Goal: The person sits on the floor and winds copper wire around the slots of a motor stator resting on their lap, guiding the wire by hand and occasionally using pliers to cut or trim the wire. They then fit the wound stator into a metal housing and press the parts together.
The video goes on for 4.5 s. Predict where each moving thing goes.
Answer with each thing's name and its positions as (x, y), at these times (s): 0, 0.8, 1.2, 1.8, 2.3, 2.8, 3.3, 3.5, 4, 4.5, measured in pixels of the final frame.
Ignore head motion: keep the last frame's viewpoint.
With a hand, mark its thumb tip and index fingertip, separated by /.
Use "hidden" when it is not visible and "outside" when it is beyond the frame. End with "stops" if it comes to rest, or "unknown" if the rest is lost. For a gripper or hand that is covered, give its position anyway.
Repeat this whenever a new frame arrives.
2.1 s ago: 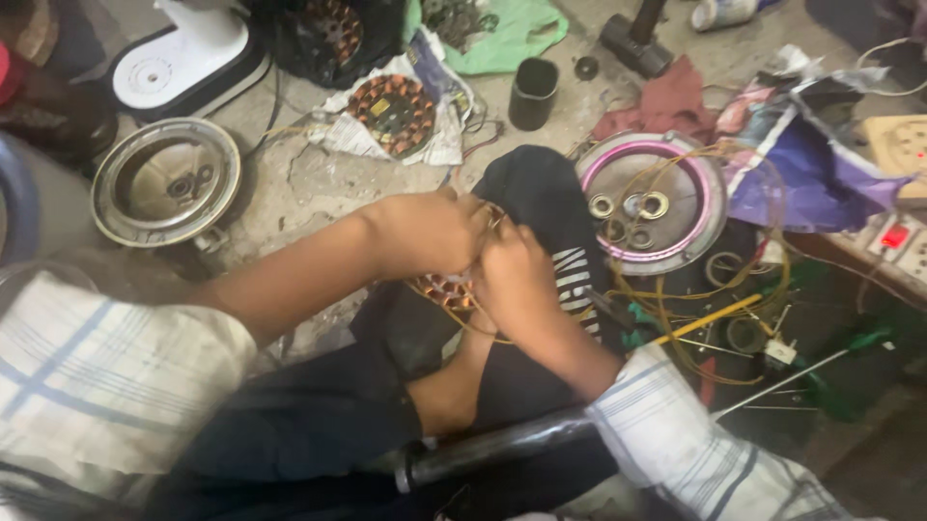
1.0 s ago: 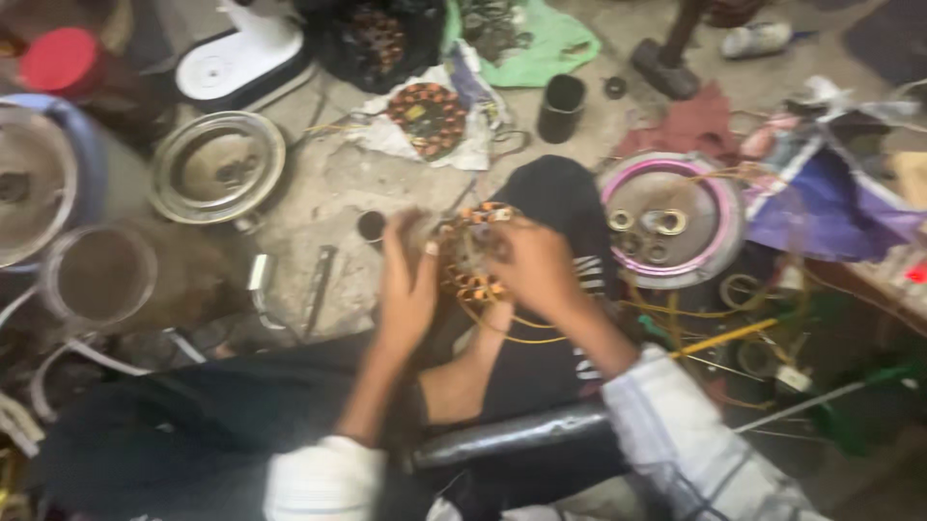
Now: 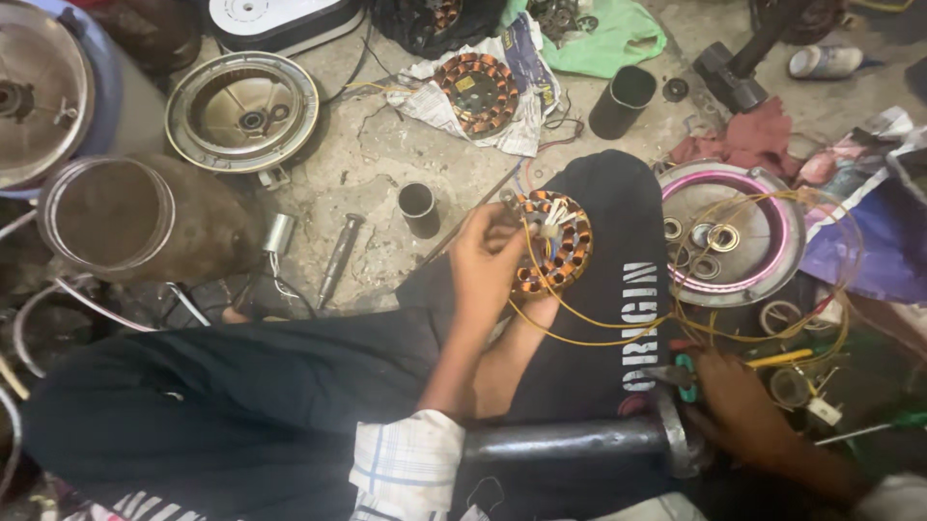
copper-wound motor stator: (545, 243) (543, 244) (538, 246) (541, 247) (540, 250) (541, 250) (542, 251) (540, 252) (530, 259) (536, 254)
green-handled cutting pliers: (675, 376) (649, 253) (607, 255) (606, 274) (606, 270) (604, 274) (606, 295) (608, 300) (698, 291) (722, 362)
long yellow wire: (579, 318) (585, 302) (578, 302) (579, 301) (579, 308) (577, 309) (568, 332) (564, 333) (568, 337) (577, 332)
left hand: (530, 229)/(513, 209) (531, 226)/(518, 211) (528, 228)/(516, 215) (536, 220)/(518, 209) (536, 224)/(520, 214) (536, 226)/(520, 216) (540, 224)/(524, 204) (536, 223)/(522, 212) (520, 244)/(500, 200) (507, 221)/(521, 209)
right hand: (684, 407)/(675, 346) (671, 294)/(690, 249) (635, 289)/(656, 255) (633, 294)/(646, 275) (633, 294)/(649, 269) (621, 294)/(642, 279) (596, 322)/(604, 319) (598, 321)/(608, 311) (695, 326)/(713, 292) (732, 384)/(748, 364)

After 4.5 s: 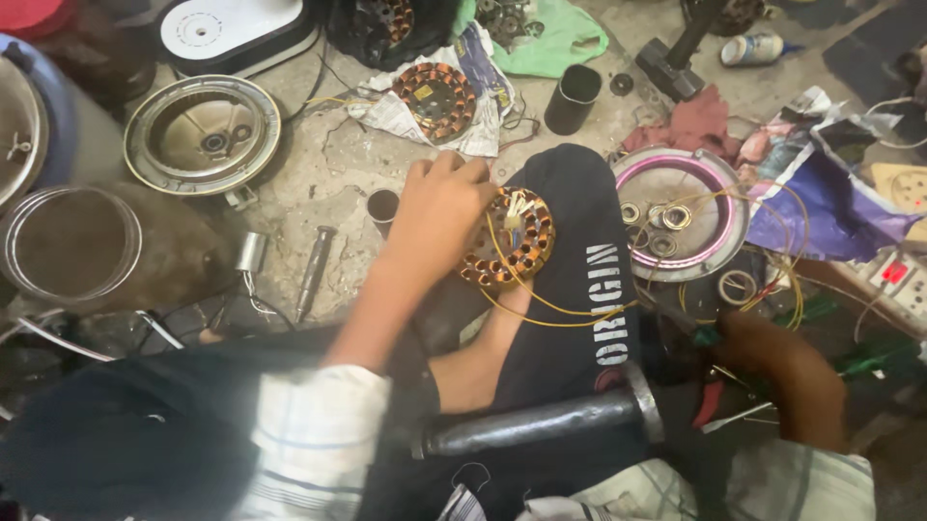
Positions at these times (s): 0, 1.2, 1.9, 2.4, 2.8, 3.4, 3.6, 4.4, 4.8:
green-handled cutting pliers: (690, 327) (698, 351) stops
long yellow wire: (550, 307) (534, 311) (528, 308) (533, 307) (550, 305) (586, 245) (586, 247) (594, 279) (596, 257)
left hand: (475, 209)/(488, 196) (496, 232)/(507, 219) (503, 236)/(513, 221) (505, 216)/(517, 196) (471, 234)/(473, 180) (500, 215)/(503, 195) (504, 212)/(507, 197) (497, 225)/(499, 193) (495, 225)/(501, 198)
right hand: (700, 347)/(714, 328) (515, 253)/(531, 228) (520, 244)/(527, 232) (510, 244)/(513, 221) (509, 242)/(521, 203) (531, 196)/(523, 190) (535, 205)/(528, 199) (509, 214)/(509, 201) (513, 209)/(519, 224)

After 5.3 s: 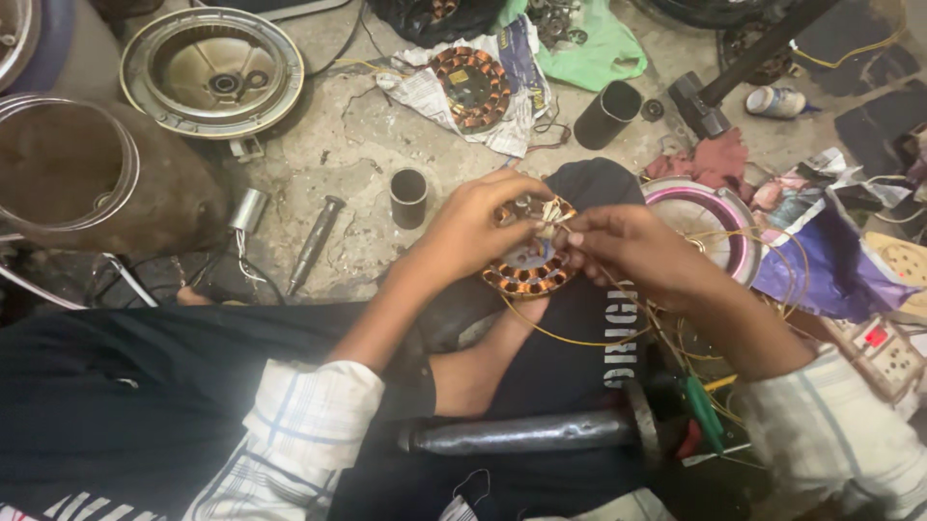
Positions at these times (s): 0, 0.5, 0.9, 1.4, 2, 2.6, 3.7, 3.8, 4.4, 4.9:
long yellow wire: (620, 289) (570, 345) (579, 343) (619, 341) (565, 326) (574, 329) stops
left hand: (533, 229)/(546, 196) (516, 209)/(526, 198) (506, 207)/(520, 189) (506, 207)/(518, 177) (514, 210)/(521, 181) (519, 212)/(523, 186) (526, 228)/(530, 180) (529, 229)/(532, 184) (519, 232)/(525, 199) (522, 238)/(531, 204)
right hand: (574, 239)/(562, 249) (570, 272)/(564, 289) (823, 286)/(870, 230) (490, 302)/(489, 280) (525, 213)/(524, 202) (535, 207)/(531, 208) (545, 221)/(541, 209) (540, 226)/(546, 224) (550, 212)/(570, 235) (555, 220)/(574, 244)

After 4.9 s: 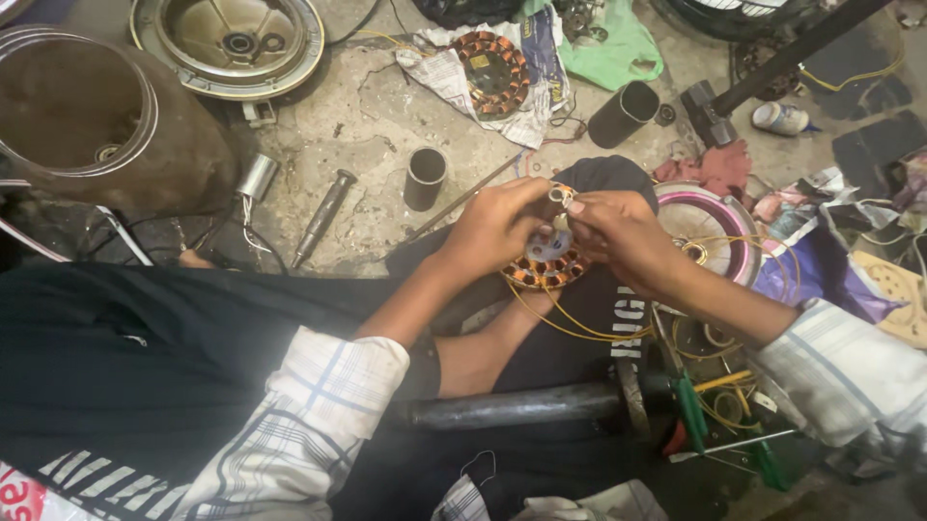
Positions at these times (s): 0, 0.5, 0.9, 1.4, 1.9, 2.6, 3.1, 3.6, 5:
left hand: (540, 226)/(553, 192) (550, 205)/(558, 187) (540, 224)/(557, 203) (544, 219)/(556, 208) (540, 212)/(549, 206) (540, 198)/(552, 185) (543, 220)/(550, 206) (537, 216)/(553, 208) (531, 209)/(549, 198)
right hand: (575, 210)/(591, 235) (559, 235)/(566, 199) (533, 249)/(548, 218) (551, 239)/(557, 205) (549, 233)/(555, 212) (545, 242)/(556, 205) (557, 239)/(551, 210) (541, 246)/(539, 205) (569, 237)/(563, 206)

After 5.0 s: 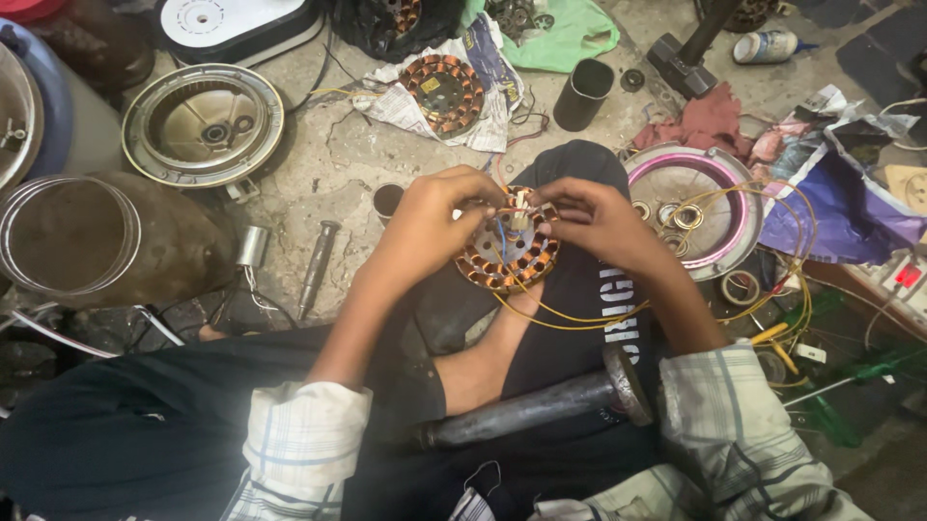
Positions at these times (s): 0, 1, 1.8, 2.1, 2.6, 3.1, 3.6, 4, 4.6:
left hand: (485, 215)/(499, 200) (494, 214)/(500, 196) (504, 226)/(495, 211) (491, 222)/(495, 208) (495, 213)/(498, 204) (496, 215)/(509, 204) (502, 232)/(522, 214) (498, 215)/(510, 204) (499, 215)/(514, 204)
right hand: (545, 228)/(533, 199) (531, 193)/(535, 186) (555, 200)/(538, 165) (544, 226)/(522, 192) (520, 263)/(515, 196) (512, 292)/(509, 200) (504, 298)/(499, 219) (529, 247)/(513, 203) (523, 240)/(511, 203)

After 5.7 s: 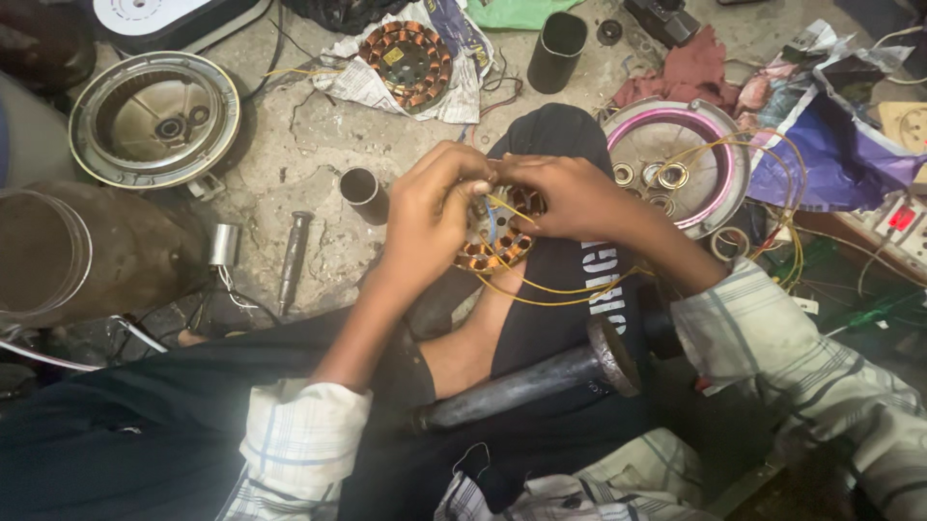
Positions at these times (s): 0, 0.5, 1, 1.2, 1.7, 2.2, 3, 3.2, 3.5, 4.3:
copper-wound motor stator: (495, 224) (482, 217) (481, 222) (479, 220) (489, 222) (493, 220) (483, 220) stops
left hand: (472, 181)/(480, 175) (498, 221)/(502, 243) (441, 158)/(448, 202) (308, 144)/(336, 154) (466, 213)/(458, 157) (467, 199)/(468, 161) (435, 178)/(438, 170) (440, 175)/(439, 156) (457, 162)/(459, 134) (437, 176)/(453, 151)
right hand: (516, 228)/(491, 173) (521, 230)/(490, 182) (519, 229)/(491, 182) (510, 225)/(483, 176) (485, 183)/(480, 169) (530, 81)/(527, 74) (498, 260)/(482, 163) (494, 254)/(477, 171) (465, 190)/(461, 162) (476, 193)/(474, 176)

